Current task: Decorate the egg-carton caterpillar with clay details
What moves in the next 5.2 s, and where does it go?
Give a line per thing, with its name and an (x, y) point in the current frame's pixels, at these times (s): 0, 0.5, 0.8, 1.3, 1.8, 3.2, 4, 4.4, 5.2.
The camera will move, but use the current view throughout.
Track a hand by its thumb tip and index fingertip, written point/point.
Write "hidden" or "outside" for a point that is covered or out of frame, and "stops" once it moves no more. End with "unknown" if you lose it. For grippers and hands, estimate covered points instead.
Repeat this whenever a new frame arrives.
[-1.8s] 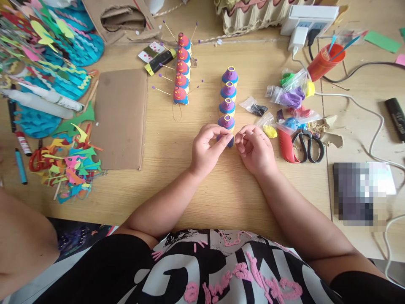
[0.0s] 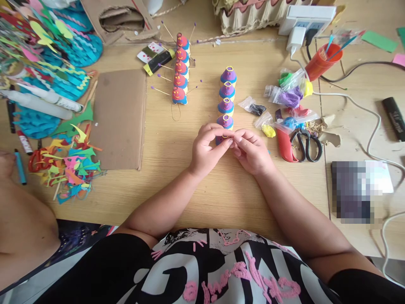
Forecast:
left hand: (232, 138)/(233, 135) (234, 140)/(234, 135) (229, 137)/(230, 133) (221, 143)/(223, 128) (221, 142)/(228, 126) (229, 139)/(226, 123) stops
right hand: (235, 135)/(233, 140) (234, 136)/(237, 143) (237, 134)/(240, 141) (244, 126)/(247, 133) (249, 121)/(250, 131) (235, 134)/(236, 133) (233, 134)/(236, 134) (233, 134)/(237, 134) (236, 130)/(240, 133)

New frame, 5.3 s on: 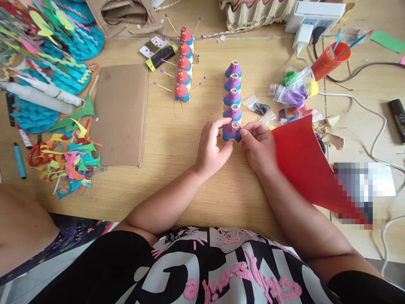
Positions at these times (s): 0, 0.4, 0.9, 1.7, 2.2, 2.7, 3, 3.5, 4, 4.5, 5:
wooden toothpick: hidden hidden hidden (248, 134) (250, 136) (248, 131) (248, 130) (243, 133) (240, 135) stops
left hand: (233, 138)/(230, 121) (233, 138)/(230, 121) (233, 138)/(230, 121) (231, 138)/(230, 121) (232, 138)/(230, 121) (229, 139)/(231, 122) (225, 144)/(234, 128) (232, 140)/(234, 130) (237, 138)/(237, 136) (234, 136)/(235, 130) (232, 135)/(233, 129)
right hand: (240, 129)/(244, 132) (239, 129)/(247, 133) (237, 130)/(246, 135) (251, 121)/(259, 130) (259, 118)/(265, 129) (251, 121)/(248, 130) (248, 122)/(247, 122) (246, 125)/(249, 130) (240, 134)/(239, 141) (247, 129)/(245, 138) (243, 130)/(241, 138)

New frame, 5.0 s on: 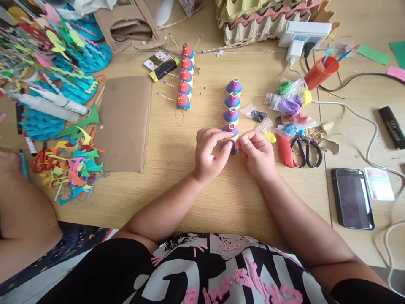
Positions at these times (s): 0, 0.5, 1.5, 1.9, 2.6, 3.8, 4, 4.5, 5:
purple and blue egg-carton caterpillar: (231, 115) (231, 115) (231, 115) (231, 115) (231, 115) (231, 115) (231, 115) (231, 115) (235, 124)
wooden toothpick: (236, 142) (236, 142) (242, 144) (236, 142) (238, 144) (244, 140) (245, 142) hidden hidden
left hand: (231, 142)/(232, 135) (230, 142)/(232, 136) (237, 145)/(238, 146) (235, 143)/(236, 140) (235, 144)/(236, 143) (226, 135)/(225, 135) (222, 132)/(223, 132) (226, 132)/(225, 135) (227, 135)/(228, 137)
right hand: (241, 136)/(239, 144) (240, 137)/(239, 144) (248, 136)/(237, 152) (239, 140)/(238, 144) (238, 140)/(236, 147) (251, 129)/(249, 138) (252, 130)/(248, 137) (248, 134)/(242, 138) (258, 127)/(253, 135)

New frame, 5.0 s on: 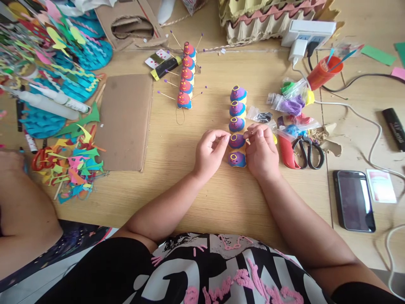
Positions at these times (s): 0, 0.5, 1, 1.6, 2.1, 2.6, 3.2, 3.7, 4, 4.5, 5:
left hand: (229, 135)/(229, 137) (233, 137)/(233, 139) (239, 145)/(240, 142) (239, 146)/(239, 144) (235, 146)/(242, 140) (238, 146)/(238, 145) (240, 147)/(238, 145) (239, 145)/(237, 147) (238, 146)/(237, 147) (239, 146)/(234, 145) (241, 145)/(233, 140)
right hand: (260, 128)/(254, 135) (270, 121)/(266, 131) (269, 121)/(265, 131) (269, 120)/(264, 131) (269, 120)/(266, 131) (267, 120)/(263, 132) stops

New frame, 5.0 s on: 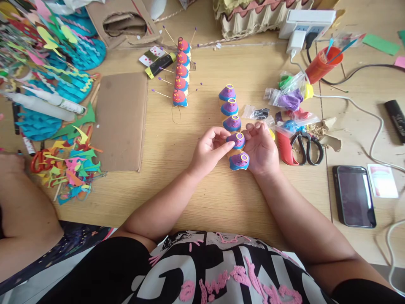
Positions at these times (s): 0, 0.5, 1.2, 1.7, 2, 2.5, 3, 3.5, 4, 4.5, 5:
wooden toothpick: hidden hidden hidden (247, 136) (233, 134) (232, 139) (233, 139) (237, 133) (235, 132) stops
left hand: (237, 142)/(229, 137) (232, 137)/(226, 135) (225, 135)/(224, 133) (222, 135)/(224, 130) (227, 136)/(228, 135) (234, 141)/(234, 139) (234, 141)/(233, 142) (228, 136)/(230, 135) (225, 134)/(229, 135) (222, 130)/(227, 135) (221, 131)/(225, 138)
right hand: (264, 118)/(259, 129) (266, 118)/(257, 131) (239, 129)/(239, 136) (239, 130)/(238, 138) (236, 133)/(234, 139) (234, 136)/(233, 145) (233, 138)/(234, 148) (243, 129)/(240, 136) stops

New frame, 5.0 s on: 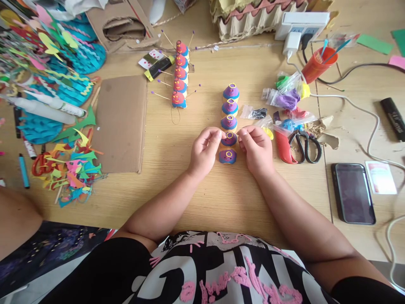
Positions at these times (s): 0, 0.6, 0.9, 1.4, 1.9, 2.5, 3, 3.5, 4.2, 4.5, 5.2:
purple and blue egg-carton caterpillar: (229, 122) (229, 122) (229, 122) (229, 122) (229, 122) (229, 122) (231, 119) (225, 116) stops
wooden toothpick: (230, 133) (229, 134) (227, 135) (226, 139) (226, 138) hidden hidden (213, 130) stops
left hand: (220, 131)/(224, 138) (222, 131)/(223, 137) (220, 131)/(223, 139) (225, 133)/(224, 141) (221, 131)/(224, 139) (220, 137)/(220, 127) (226, 133)/(221, 126) (220, 127)/(215, 124) stops
right hand: (241, 128)/(241, 137) (249, 122)/(246, 132) (253, 120)/(246, 133) (224, 144)/(223, 138) (230, 139)/(230, 140) (232, 132)/(235, 135) (242, 128)/(244, 133) (240, 129)/(241, 133) (232, 134)/(235, 134) (233, 133)/(238, 132) (233, 132)/(238, 134)

